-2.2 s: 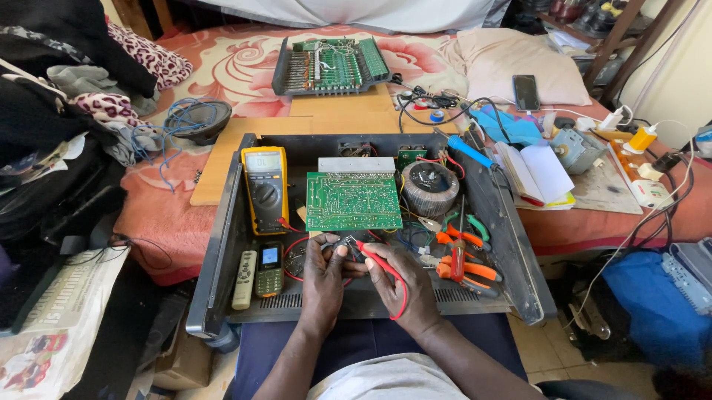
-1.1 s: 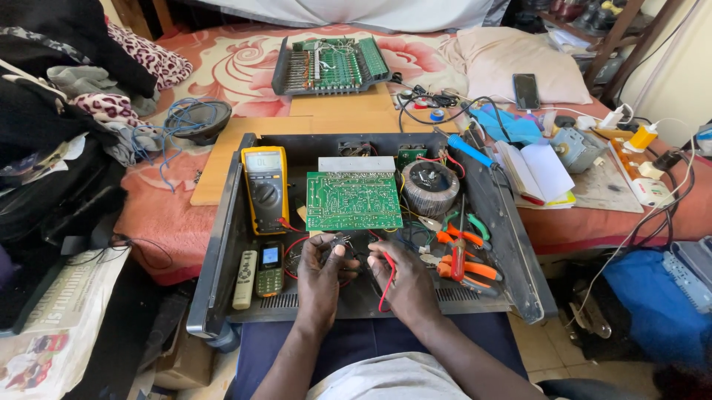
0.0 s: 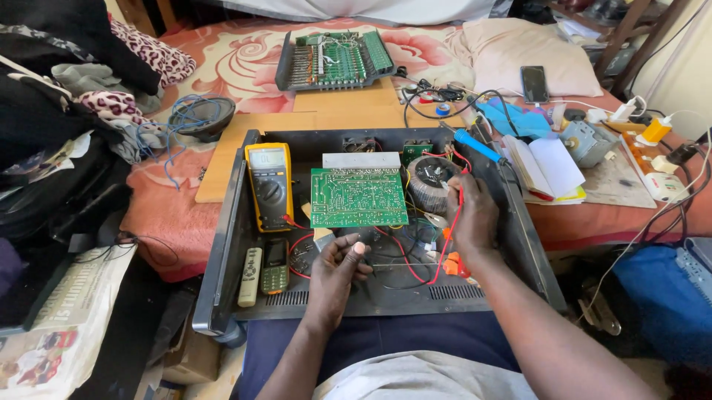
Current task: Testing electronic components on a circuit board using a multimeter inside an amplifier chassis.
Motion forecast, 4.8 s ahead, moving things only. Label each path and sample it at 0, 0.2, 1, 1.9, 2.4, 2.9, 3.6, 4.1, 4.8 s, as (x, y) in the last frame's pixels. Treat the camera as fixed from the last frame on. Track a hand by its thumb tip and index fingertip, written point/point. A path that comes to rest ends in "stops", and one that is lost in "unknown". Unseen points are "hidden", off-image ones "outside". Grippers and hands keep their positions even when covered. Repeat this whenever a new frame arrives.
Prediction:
red multimeter probe: (464, 176) (458, 170) (438, 162) (387, 249) (399, 245) (408, 236) (396, 232) (397, 248) (416, 229)
black multimeter probe: (347, 256) (347, 255) (344, 258) (340, 260) (332, 256) (337, 263) (343, 257) (354, 259) (343, 256)
left hand: (360, 244)/(357, 237) (359, 242)/(359, 238) (359, 244)/(361, 242) (356, 242)/(360, 241) (347, 242)/(344, 241) (366, 259)/(361, 253) (364, 260)/(338, 228) (349, 249)/(338, 248) (355, 254)/(355, 251)
right hand: (452, 189)/(451, 184) (449, 186)/(447, 181) (432, 166)/(433, 168) (372, 259)/(372, 243) (385, 252)/(383, 239) (396, 238)/(392, 232) (396, 247)/(381, 240) (390, 249)/(379, 239) (410, 235)/(407, 224)

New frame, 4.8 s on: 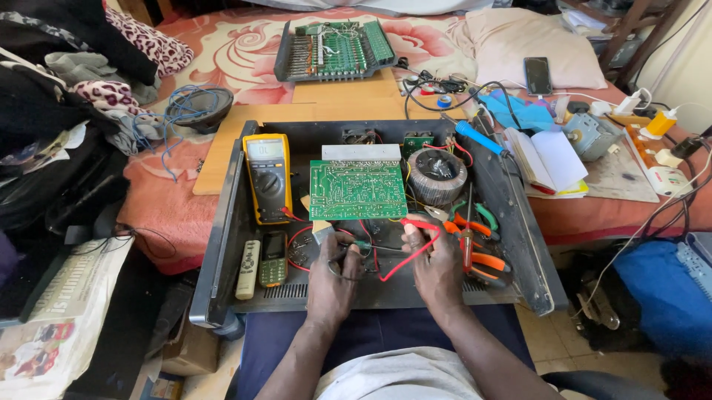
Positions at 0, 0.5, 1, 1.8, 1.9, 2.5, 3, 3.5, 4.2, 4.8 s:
red multimeter probe: (418, 223) (413, 232) (409, 237) (407, 235) (405, 234) (415, 236) stops
black multimeter probe: (344, 250) (352, 241) (353, 259) (347, 249) (347, 245) (368, 247) stops
left hand: (356, 248)/(356, 245) (372, 248)/(368, 259) (373, 256)/(369, 255) (353, 252)/(363, 252) (372, 246)/(379, 246) (383, 254)/(381, 253) (383, 259)/(385, 257) stops
right hand: (412, 229)/(409, 218) (400, 238)/(399, 238) (391, 240)/(391, 240) (391, 240)/(393, 249) (390, 245)/(393, 249) (402, 244)/(404, 242) (400, 248)/(402, 243) (396, 250)/(395, 251) stops

